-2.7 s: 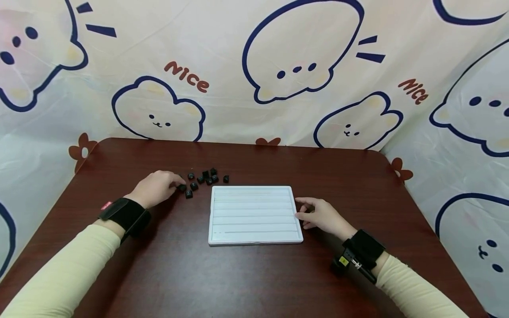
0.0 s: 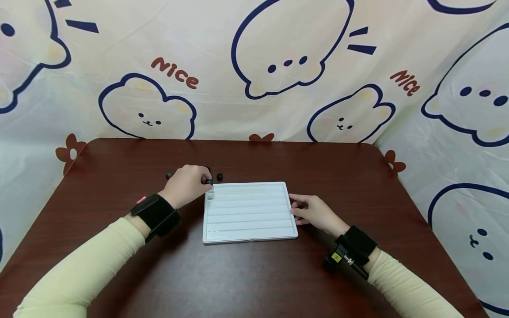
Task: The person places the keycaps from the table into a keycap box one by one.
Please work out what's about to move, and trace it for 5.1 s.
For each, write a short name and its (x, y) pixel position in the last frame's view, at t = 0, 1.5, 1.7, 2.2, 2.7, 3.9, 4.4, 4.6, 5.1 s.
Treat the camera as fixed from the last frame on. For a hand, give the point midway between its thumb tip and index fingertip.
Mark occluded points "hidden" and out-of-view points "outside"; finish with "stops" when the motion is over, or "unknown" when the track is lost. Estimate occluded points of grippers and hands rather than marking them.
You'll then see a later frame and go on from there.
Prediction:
black keycap: (208, 182) (250, 187) (255, 188) (269, 191) (277, 193) hidden hidden hidden (286, 198)
left hand: (220, 184) (261, 190) (265, 191) (279, 194) (286, 196) (293, 200) stops

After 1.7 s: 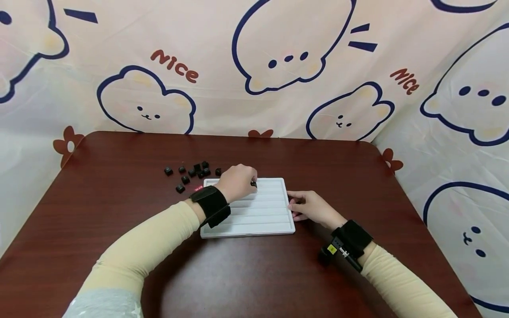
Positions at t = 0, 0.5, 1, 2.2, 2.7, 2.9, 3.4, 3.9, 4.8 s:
black keycap: (254, 184) (267, 187) (276, 189) hidden hidden hidden (284, 194) stops
left hand: (264, 188) (278, 190) (284, 192) (291, 197) (292, 197) (292, 197) (292, 196) (288, 183) (219, 177)

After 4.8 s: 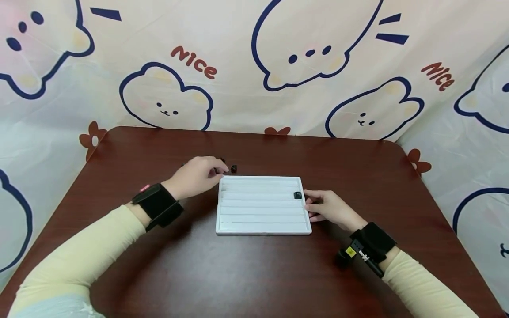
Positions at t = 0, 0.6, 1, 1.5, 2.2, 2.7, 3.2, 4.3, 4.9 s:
black keycap: (197, 185) (197, 185) (197, 185) (198, 184) (198, 184) (200, 185) (203, 180) (235, 180) (246, 185)
left hand: (234, 175) (208, 182) (206, 185) (208, 186) (208, 186) (209, 187) (212, 181) (245, 183) (257, 189)

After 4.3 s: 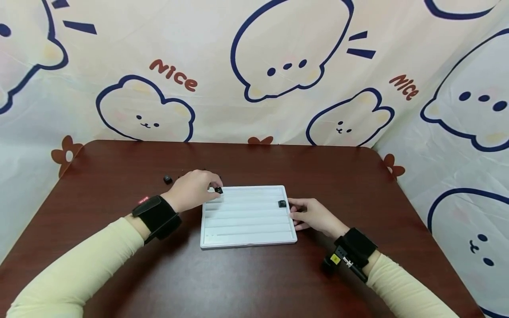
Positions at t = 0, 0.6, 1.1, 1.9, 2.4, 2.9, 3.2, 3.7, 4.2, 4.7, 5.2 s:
black keycap: (218, 190) (230, 195) (242, 196) (253, 200) (258, 201) (266, 203) (266, 201) (270, 201) (271, 203) stops
left hand: (229, 193) (241, 198) (254, 199) (264, 204) (269, 204) (277, 205) (277, 203) (280, 204) stops

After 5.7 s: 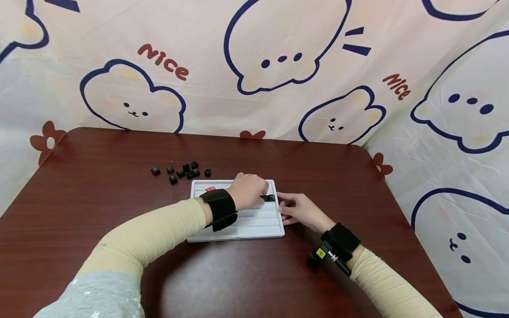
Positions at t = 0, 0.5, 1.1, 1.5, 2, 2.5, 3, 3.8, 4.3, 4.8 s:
left hand: (271, 200) (272, 198) (260, 190) (235, 179) (213, 172) (186, 176) (185, 180) stops

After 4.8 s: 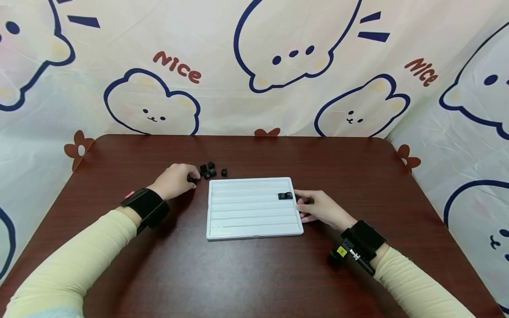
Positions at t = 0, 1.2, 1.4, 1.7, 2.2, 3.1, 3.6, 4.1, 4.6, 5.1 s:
black keycap: (193, 180) (190, 180) (190, 181) (188, 179) (193, 178) (208, 178) (216, 181) (227, 184) (238, 189) (247, 191)
left hand: (205, 182) (200, 183) (200, 183) (199, 181) (203, 179) (219, 179) (227, 184) (238, 187) (249, 191) (258, 194)

